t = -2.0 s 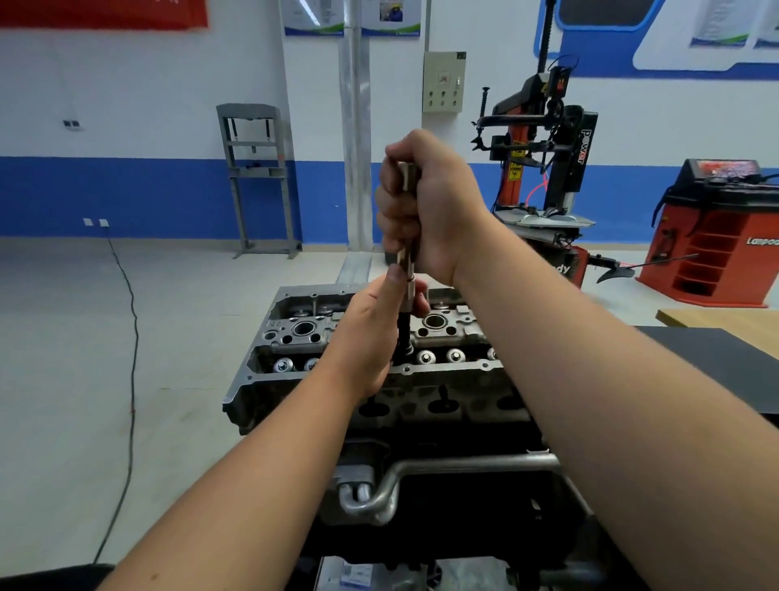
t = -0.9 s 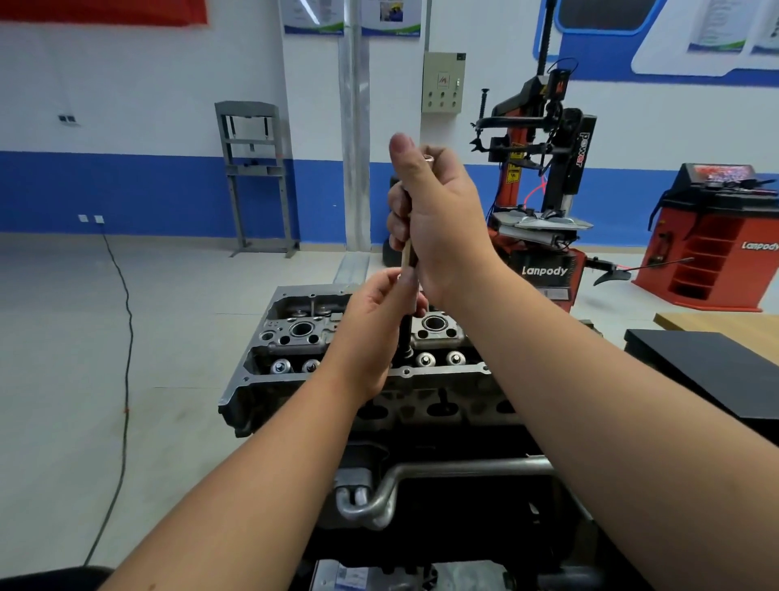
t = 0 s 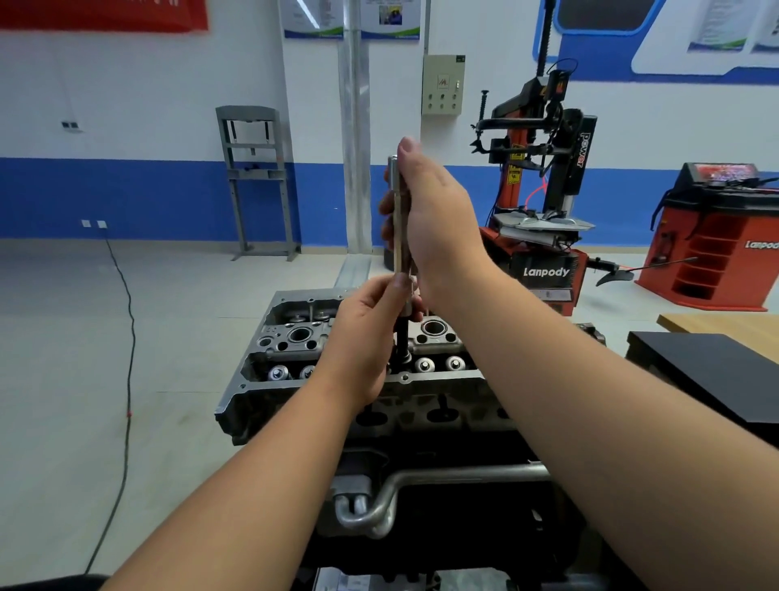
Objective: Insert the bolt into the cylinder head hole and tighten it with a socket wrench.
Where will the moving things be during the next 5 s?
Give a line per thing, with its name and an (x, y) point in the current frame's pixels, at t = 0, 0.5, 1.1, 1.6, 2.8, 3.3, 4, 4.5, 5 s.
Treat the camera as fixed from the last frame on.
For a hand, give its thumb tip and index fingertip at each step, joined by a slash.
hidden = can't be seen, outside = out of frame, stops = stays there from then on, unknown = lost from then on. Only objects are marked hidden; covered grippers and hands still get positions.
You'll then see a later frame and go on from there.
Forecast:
left hand: (408, 275)/(425, 291) (408, 279)/(428, 299) (411, 277)/(421, 302) (401, 271)/(426, 304) (417, 267)/(409, 294) (420, 272)/(410, 298) (394, 261)/(426, 293) (394, 255)/(420, 285) (400, 261)/(421, 294)
right hand: (407, 145)/(383, 183) (409, 139)/(370, 191) (390, 145)/(367, 185) (389, 135)/(375, 194) (413, 143)/(378, 176) (406, 148)/(380, 171) (402, 139)/(384, 182) (396, 147)/(360, 189) (420, 143)/(374, 187)

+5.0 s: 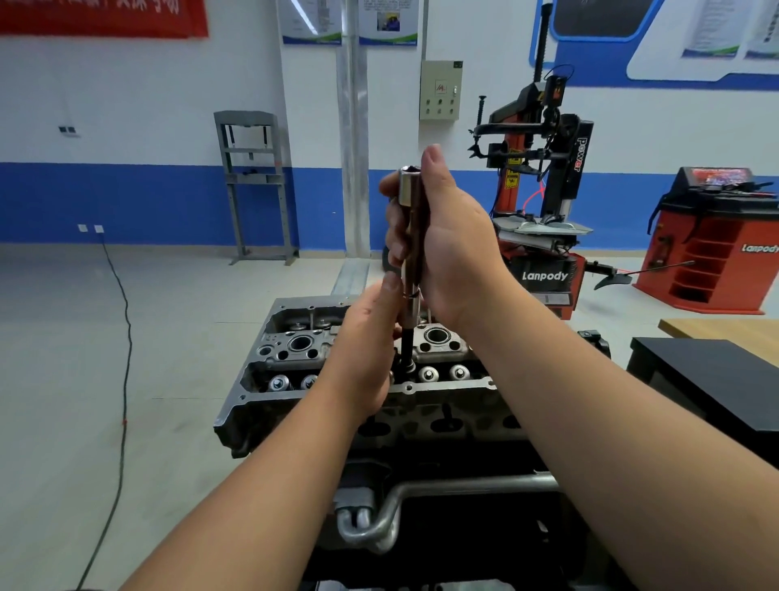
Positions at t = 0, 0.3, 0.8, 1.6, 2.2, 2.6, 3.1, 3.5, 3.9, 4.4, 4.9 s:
left hand: (405, 269)/(425, 302) (419, 281)/(413, 306) (420, 278)/(411, 303) (410, 277)/(428, 302) (421, 281)/(421, 295) (414, 280)/(423, 297) (407, 268)/(429, 301) (398, 269)/(437, 295) (414, 283)/(410, 297) (418, 279)/(417, 295) (418, 277)/(417, 293)
right hand: (426, 150)/(378, 194) (424, 152)/(387, 194) (427, 154)/(384, 195) (409, 161)/(389, 194) (438, 151)/(380, 206) (428, 158)/(385, 199) (428, 160)/(381, 201) (420, 154)/(378, 198) (402, 159)/(380, 187) (403, 161)/(394, 191) (405, 162)/(396, 189)

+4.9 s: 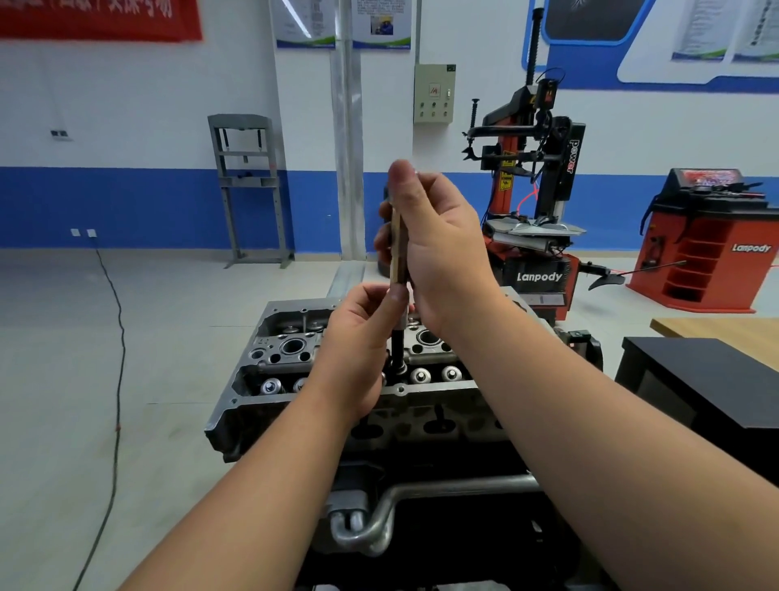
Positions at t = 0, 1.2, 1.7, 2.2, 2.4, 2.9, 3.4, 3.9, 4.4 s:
chrome socket extension with black bit: (398, 269) (395, 269) (396, 268) (399, 269) (397, 268) (395, 267) (398, 265) (388, 270) (379, 236)
long dark bolt: (399, 370) (399, 370) (399, 370) (399, 371) (398, 371) (398, 370) (399, 370) (401, 369) (403, 348)
left hand: (408, 279)/(408, 295) (385, 273)/(426, 298) (386, 272)/(422, 298) (390, 277)/(427, 295) (406, 288)/(412, 297) (409, 280)/(406, 298) (412, 289)/(413, 298) (413, 284)/(416, 319) (406, 238)/(403, 284)
right hand: (393, 166)/(385, 192) (399, 158)/(364, 198) (402, 154)/(360, 192) (413, 153)/(369, 198) (389, 168)/(378, 198) (376, 179)/(379, 200) (383, 180)/(374, 205) (414, 181)/(374, 216) (414, 321)/(402, 311)

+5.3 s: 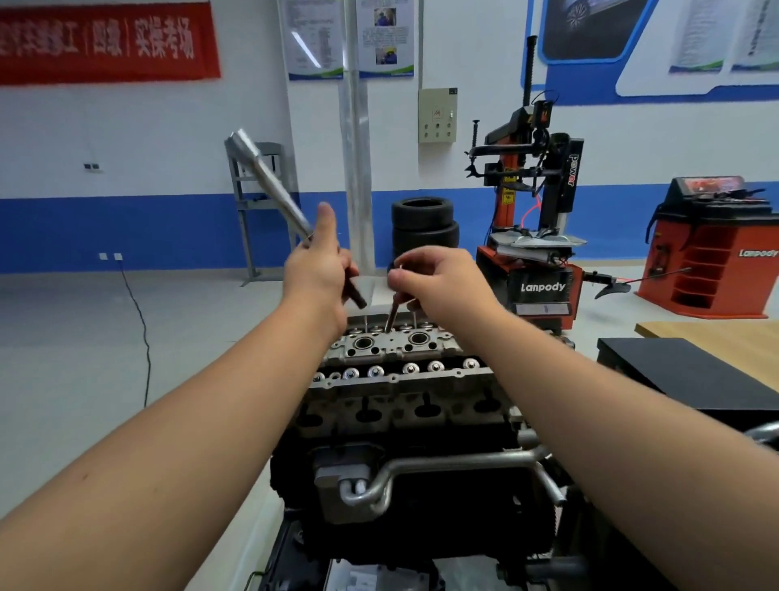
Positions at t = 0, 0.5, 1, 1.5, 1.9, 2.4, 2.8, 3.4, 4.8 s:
chrome socket extension with black bit: (299, 222) hidden hidden hidden hidden hidden (332, 262) (331, 267) (317, 300)
long dark bolt: (393, 307) (749, 406) outside outside outside outside hidden hidden hidden
left hand: (326, 201)/(338, 243) (415, 294)/(421, 314) unknown
right hand: (391, 277)/(392, 269) (764, 388)/(742, 375) unknown

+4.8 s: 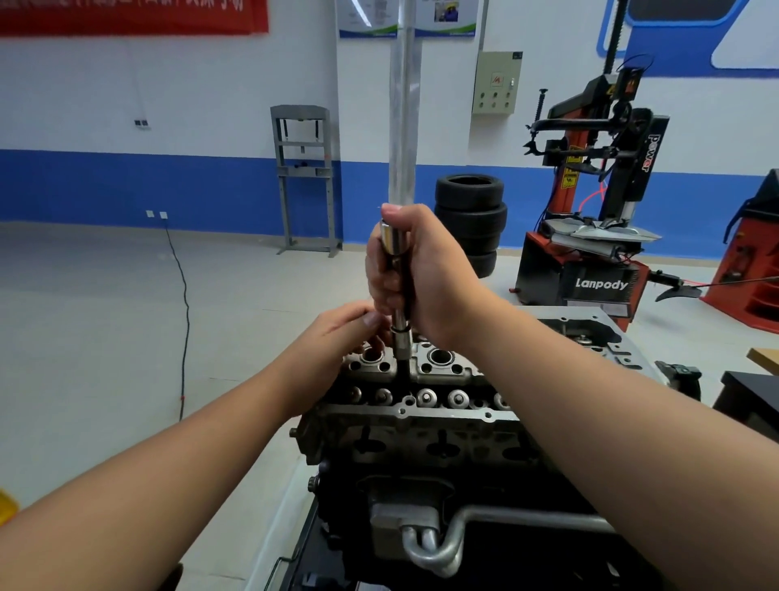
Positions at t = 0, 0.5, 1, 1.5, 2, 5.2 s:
left hand: (381, 314)/(398, 328) (400, 355)/(406, 335) (420, 358)/(402, 357) (418, 328)/(422, 341) (417, 321)/(420, 345) unknown
right hand: (380, 215)/(381, 265) (381, 207)/(373, 258) (366, 223)/(377, 274) (386, 221)/(373, 247) (378, 228)/(385, 250) unknown

